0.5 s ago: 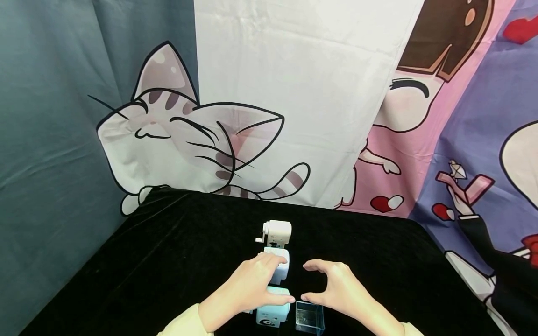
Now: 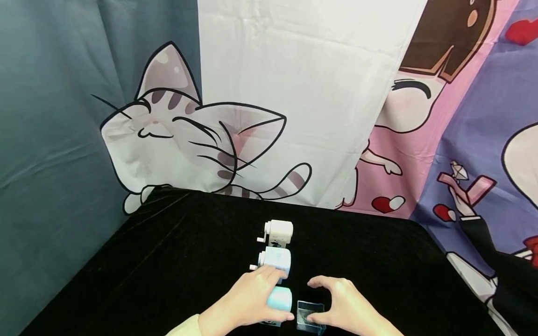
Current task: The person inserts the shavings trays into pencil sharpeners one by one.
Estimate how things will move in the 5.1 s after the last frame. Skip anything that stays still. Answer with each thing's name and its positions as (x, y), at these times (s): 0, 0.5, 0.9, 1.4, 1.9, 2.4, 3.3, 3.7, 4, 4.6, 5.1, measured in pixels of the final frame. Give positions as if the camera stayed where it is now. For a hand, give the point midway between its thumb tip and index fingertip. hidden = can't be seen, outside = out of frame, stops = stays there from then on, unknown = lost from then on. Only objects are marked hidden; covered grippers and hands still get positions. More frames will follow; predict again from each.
clear blue shavings tray: (310, 316) (310, 316) (311, 316) (310, 315) (310, 315) (310, 316) (301, 315) (298, 314) (295, 314) stops
right hand: (307, 303) (314, 316) (317, 319) (316, 320) (315, 320) (316, 321) (308, 318) unknown

